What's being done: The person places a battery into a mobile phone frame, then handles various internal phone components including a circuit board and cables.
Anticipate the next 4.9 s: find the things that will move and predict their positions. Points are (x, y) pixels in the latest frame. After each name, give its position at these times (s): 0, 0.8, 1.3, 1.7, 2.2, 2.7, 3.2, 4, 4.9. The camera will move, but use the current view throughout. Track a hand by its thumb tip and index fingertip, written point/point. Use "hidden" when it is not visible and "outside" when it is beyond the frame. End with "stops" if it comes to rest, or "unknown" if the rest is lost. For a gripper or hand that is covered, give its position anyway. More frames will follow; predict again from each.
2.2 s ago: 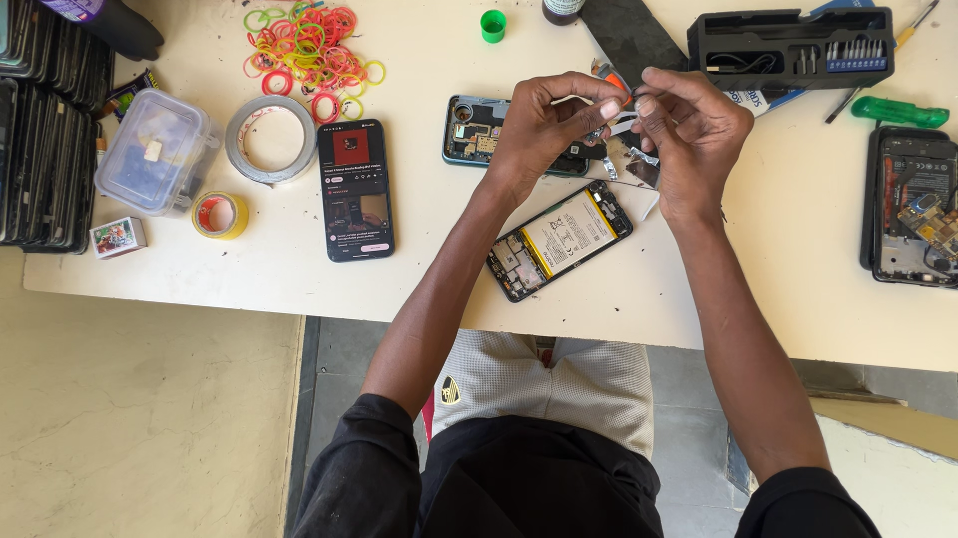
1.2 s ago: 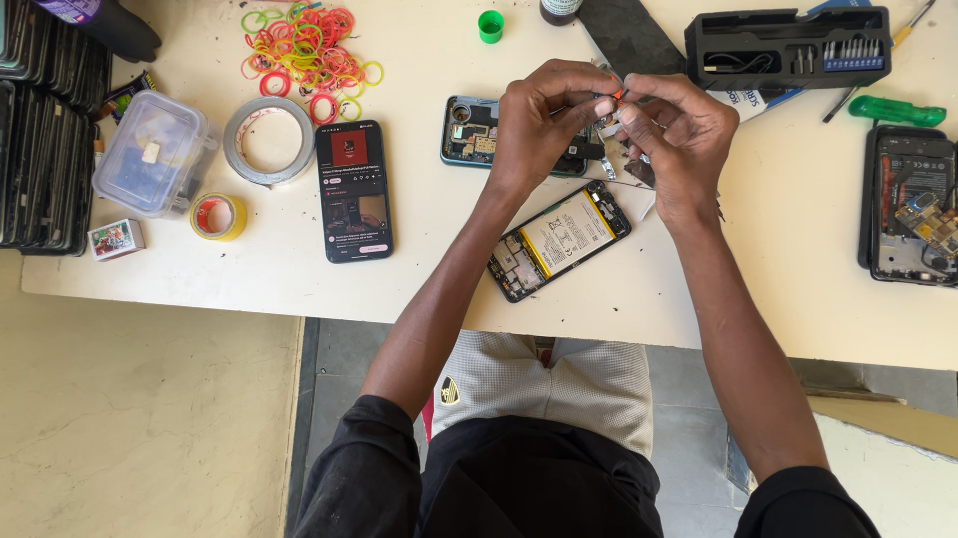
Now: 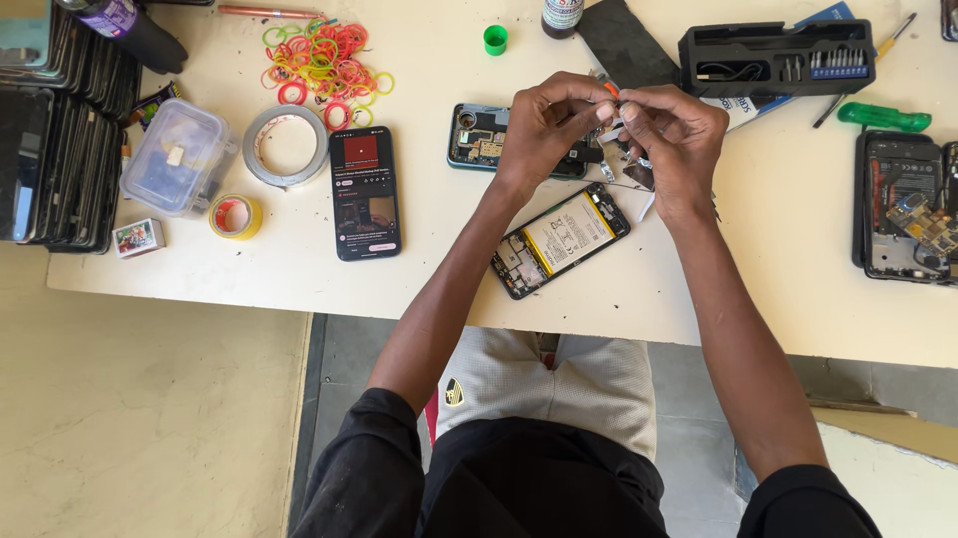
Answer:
small charging circuit board: (615, 103) (620, 101) (607, 102) (611, 106) (612, 106) (614, 108) (621, 108) (614, 108) (612, 126)

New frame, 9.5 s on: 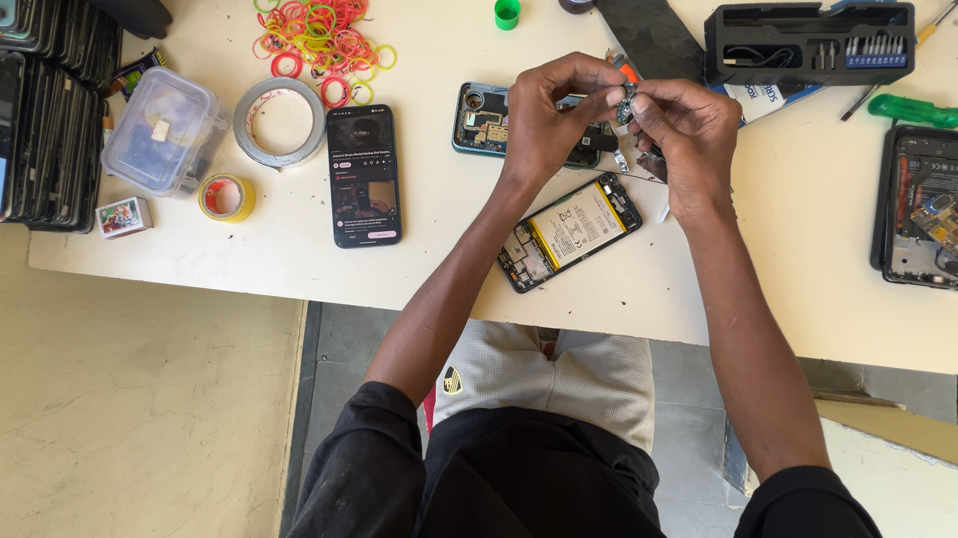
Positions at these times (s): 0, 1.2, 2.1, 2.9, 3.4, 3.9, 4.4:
right hand: (634, 101)/(630, 91) (631, 102)/(636, 80) (628, 102)/(632, 80) (629, 101)/(634, 81) (641, 99)/(638, 73) (622, 109)/(632, 86) (636, 101)/(638, 80)

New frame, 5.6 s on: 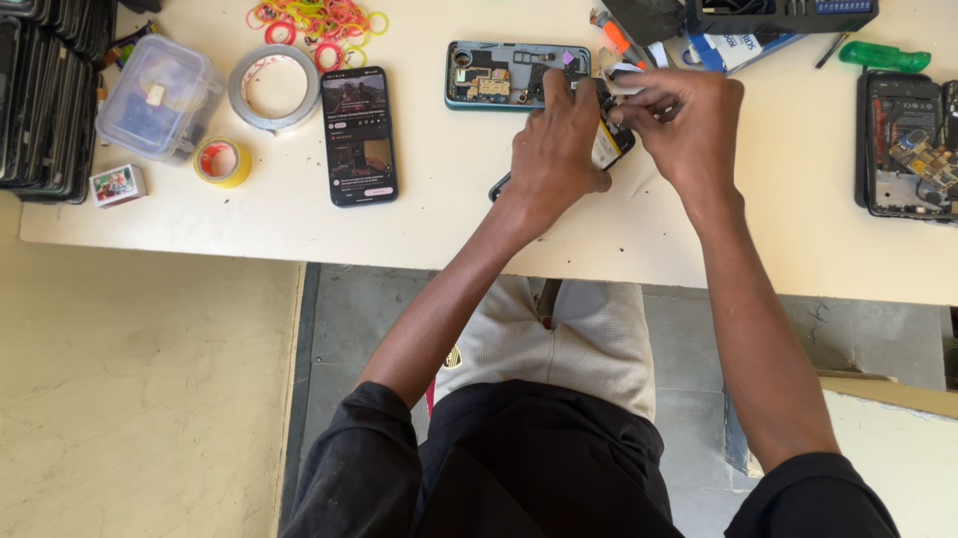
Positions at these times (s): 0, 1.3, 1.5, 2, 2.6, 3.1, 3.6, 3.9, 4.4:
small charging circuit board: (617, 108) (642, 56) (637, 56) (631, 53) (636, 56) (633, 67) (633, 83) (630, 78) (631, 88)
phone frame with battery: (587, 154) (606, 133) (607, 132) (603, 128) (614, 127) (607, 130) (598, 151) (596, 147) (598, 157)
left hand: (600, 185)/(586, 105) (632, 37)/(622, 62) (628, 49)/(616, 65) (618, 46)/(622, 61) (628, 70)/(633, 64) (619, 72)/(626, 71) (622, 74)/(621, 84) (617, 73)/(623, 80) (631, 90)/(621, 87)
right hand: (627, 109)/(621, 79) (650, 60)/(649, 42) (648, 58)/(646, 42) (639, 62)/(644, 45) (649, 65)/(656, 46) (692, 36)/(654, 40) (638, 82)/(639, 80) (641, 75)/(641, 77) (641, 82)/(642, 72)

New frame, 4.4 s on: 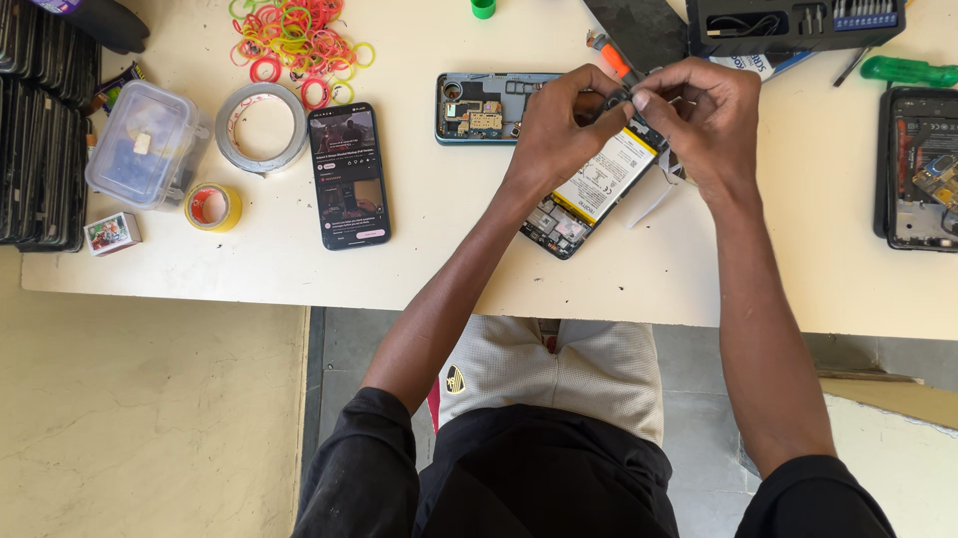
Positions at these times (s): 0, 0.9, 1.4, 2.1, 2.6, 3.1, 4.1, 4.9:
small charging circuit board: (629, 106) (627, 116) (630, 133) (633, 123) (632, 117) (625, 126) (649, 159) (437, 50)
phone frame with battery: (594, 179) (592, 187) (587, 196) (595, 192) (597, 188) (587, 194) (619, 232) (431, 133)
left hand: (628, 109)/(618, 104) (632, 130)/(610, 115) (628, 134)/(611, 122) (630, 135)/(608, 123) (632, 126)/(620, 110) (612, 125)/(610, 116) (672, 192)/(664, 170) (463, 67)/(482, 42)
right hand: (639, 99)/(640, 90) (638, 110)/(639, 95) (693, 49)/(687, 56) (640, 112)/(640, 106) (644, 106)/(647, 99) (642, 135)/(638, 121) (632, 128)/(634, 126) (564, 121)/(561, 90)

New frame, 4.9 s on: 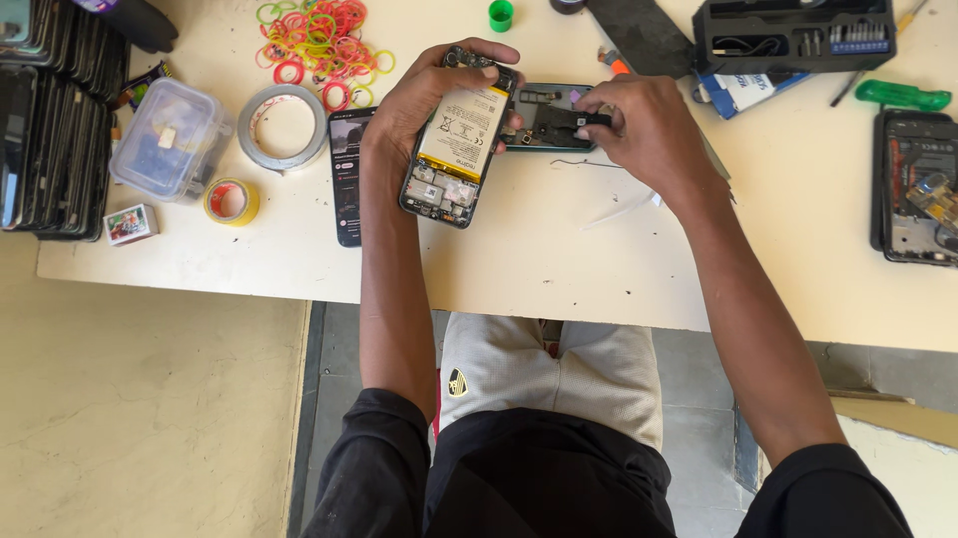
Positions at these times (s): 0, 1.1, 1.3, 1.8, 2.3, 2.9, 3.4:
small charging circuit board: (470, 61) (429, 48) (423, 44) (440, 47) (465, 64) (468, 63) (475, 63)
phone frame with battery: (460, 138) (423, 129) (420, 123) (432, 125) (448, 137) stops
phone motherboard with metal shields: (518, 131) (493, 105) (539, 71) (507, 109) (502, 128) stops
black plastic motherboard cover: (563, 127) (557, 133) (557, 133) (557, 133) (562, 124) (624, 29) (571, 91)
left hand: (494, 77)/(511, 56) (408, 14)/(446, 43) (397, 12)/(440, 37) (419, 8)/(456, 42) (454, 25)/(478, 60) (459, 25)/(484, 62) (463, 24)/(488, 60)
right hand: (581, 133)/(580, 105) (522, 110)/(517, 83) (575, 74)/(569, 55) (533, 108)/(530, 91) (568, 149)/(563, 96) (642, 34)/(651, 28) (573, 89)/(588, 53)

